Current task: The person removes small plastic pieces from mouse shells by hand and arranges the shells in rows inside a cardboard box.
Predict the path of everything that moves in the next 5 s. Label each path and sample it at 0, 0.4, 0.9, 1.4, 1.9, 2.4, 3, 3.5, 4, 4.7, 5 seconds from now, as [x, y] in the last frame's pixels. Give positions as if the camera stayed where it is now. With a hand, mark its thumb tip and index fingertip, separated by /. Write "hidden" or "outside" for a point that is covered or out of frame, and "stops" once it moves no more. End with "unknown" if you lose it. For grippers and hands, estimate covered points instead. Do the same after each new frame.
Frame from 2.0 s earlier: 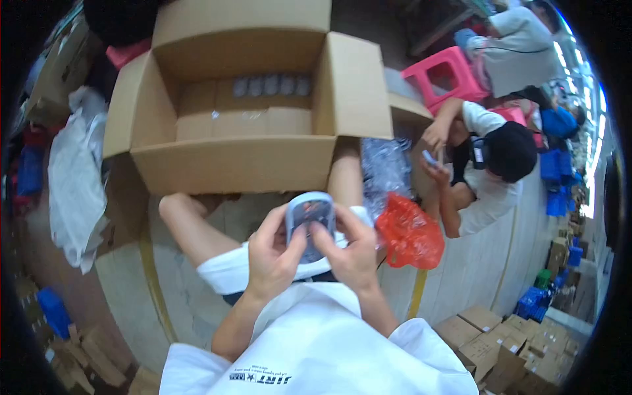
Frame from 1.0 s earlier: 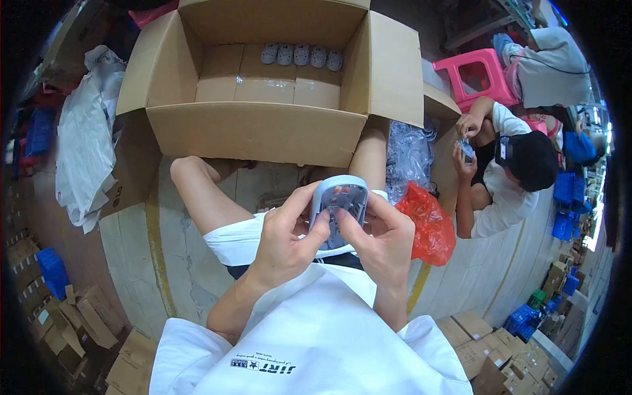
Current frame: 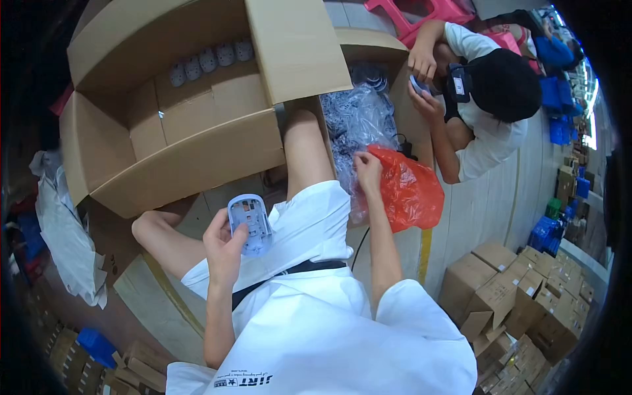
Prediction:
light blue-grey mouse shell: [253, 234] [265, 216] [247, 237] [238, 245] [227, 263] [225, 252] [150, 146] [154, 76] [162, 78] stops
small light blue plastic piece: hidden hidden hidden [242, 281] [207, 282] hidden hidden hidden hidden hidden hidden
right hand: [354, 159]/[354, 154] [344, 155]/[347, 155] [359, 160]/[359, 158] [259, 283]/[253, 284] [220, 284]/[215, 284] [212, 267]/[206, 264] [137, 137]/[146, 106] [183, 125]/[179, 110] [190, 120]/[186, 101] [371, 97]/[369, 96] [366, 63]/[366, 64]

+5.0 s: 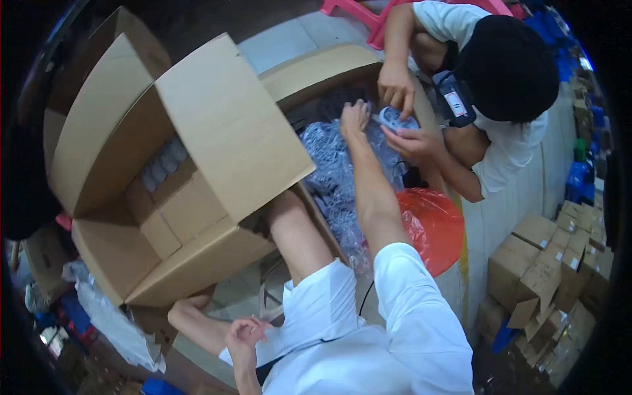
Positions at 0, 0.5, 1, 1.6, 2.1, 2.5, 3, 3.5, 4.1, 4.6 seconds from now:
light blue-grey mouse shell: hidden [319, 274] [296, 378] [276, 382] [263, 378] [235, 379] outside outside outside outside
left hand: [265, 329]/[255, 326] [283, 322]/[281, 302] [294, 382]/[301, 364] [272, 383]/[278, 368] [264, 381]/[270, 365] [247, 390]/[233, 368] outside/[207, 394] outside outside/[202, 393] outside
right hand: [352, 106]/[352, 105] [322, 297]/[325, 297] [441, 265]/[442, 254] [384, 275]/[390, 260] [428, 289]/[429, 277] outside outside outside outside outside

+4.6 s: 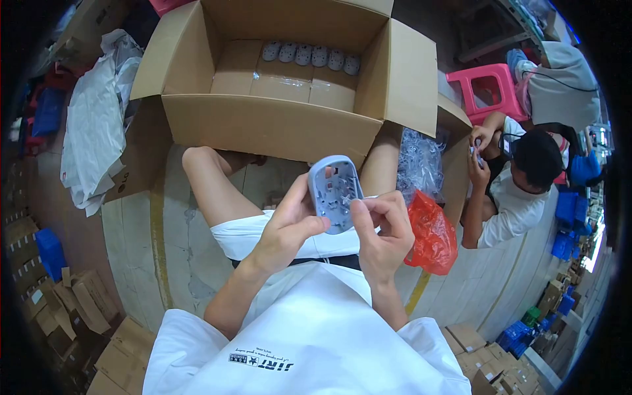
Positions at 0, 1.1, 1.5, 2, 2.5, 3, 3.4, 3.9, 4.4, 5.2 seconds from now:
light blue-grey mouse shell: [336, 194] [337, 200] [344, 195] [378, 192] [424, 196] [425, 191] [388, 192] [371, 181] [377, 188] [374, 188]
left hand: [324, 223]/[332, 171] [329, 209]/[331, 178] [337, 203]/[343, 179] [373, 194]/[380, 175] [429, 199]/[431, 188] [423, 188]/[428, 171] [382, 193]/[387, 174] [362, 183]/[370, 163] [372, 189]/[379, 171] [363, 188]/[374, 169]
right hand: [355, 205]/[359, 206] [342, 212]/[348, 202] [350, 204]/[354, 185] [389, 199]/[387, 186] [423, 204]/[425, 191] [476, 206]/[481, 183] [526, 270]/[540, 240] [544, 265]/[558, 238] [543, 282]/[558, 260] [564, 290]/[576, 274]

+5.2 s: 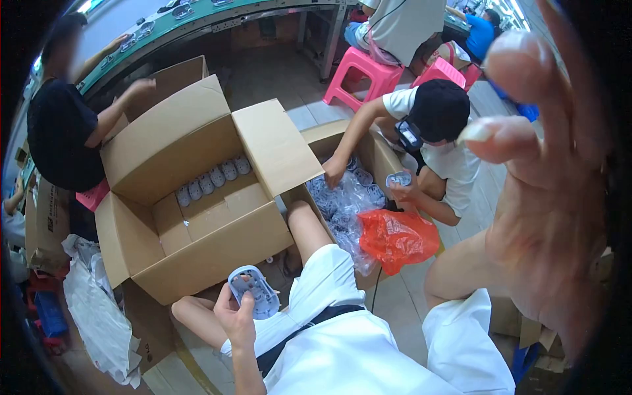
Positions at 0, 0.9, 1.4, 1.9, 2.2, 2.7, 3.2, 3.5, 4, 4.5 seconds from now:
light blue-grey mouse shell: [254, 291] [286, 278] [319, 264] [304, 254] [300, 254] [295, 263] [294, 268] [286, 283] [256, 284] [169, 218]
small light blue plastic piece: hidden hidden hidden hidden hidden hidden [295, 260] [268, 282] hidden hidden
left hand: [247, 296]/[244, 282] [283, 275]/[279, 259] [313, 261]/[311, 244] [304, 246]/[302, 235] [299, 246]/[297, 235] [290, 265]/[286, 247] [279, 295]/[277, 254] [270, 313]/[262, 274] [239, 299]/[229, 276] [150, 211]/[154, 209]
right hand: [496, 215]/[495, 188] [337, 248]/[332, 240] [327, 254]/[325, 242] [339, 225]/[340, 224] [340, 227]/[341, 225] [342, 227]/[343, 227] [307, 258]/[307, 254] [274, 282]/[271, 280] [228, 282]/[223, 272] [167, 210]/[169, 202]

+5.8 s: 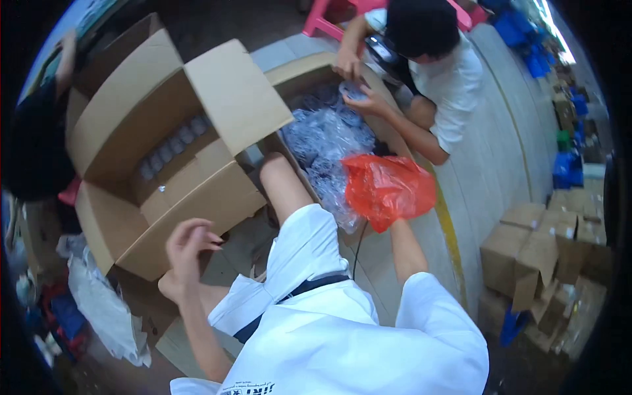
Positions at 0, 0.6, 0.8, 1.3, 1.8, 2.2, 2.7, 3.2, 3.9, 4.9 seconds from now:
left hand: [203, 231]/[205, 221] [202, 308]/[214, 303] [213, 300]/[215, 285] [237, 248]/[239, 245] [227, 228]/[226, 222] [233, 116]/[237, 102] [252, 105]/[252, 91] [253, 106]/[255, 88] [252, 105]/[252, 90] [250, 104]/[250, 93]
right hand: [410, 188]/[397, 179] [279, 281]/[282, 321] [273, 248]/[275, 290] [404, 221]/[404, 223] [286, 106]/[282, 105] [293, 102]/[294, 99] [284, 108]/[288, 99] [290, 113]/[292, 102] [285, 107]/[286, 108] [301, 92]/[302, 94]

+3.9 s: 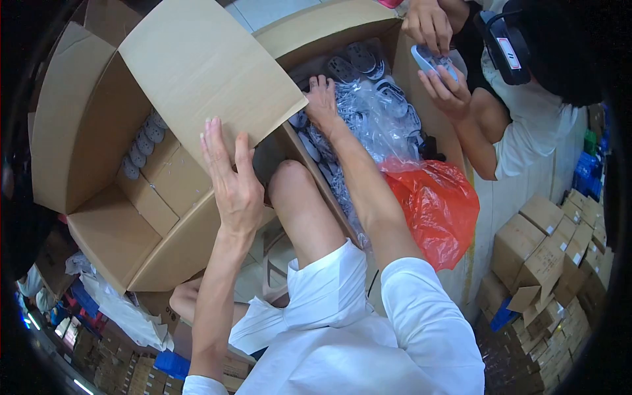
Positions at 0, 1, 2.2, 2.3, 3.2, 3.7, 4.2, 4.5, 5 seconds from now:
left hand: [248, 154]/[245, 131] [245, 155]/[240, 137] outside outside outside outside outside outside outside
right hand: [305, 97]/[307, 97] [331, 73]/[332, 74] outside outside outside outside outside outside outside

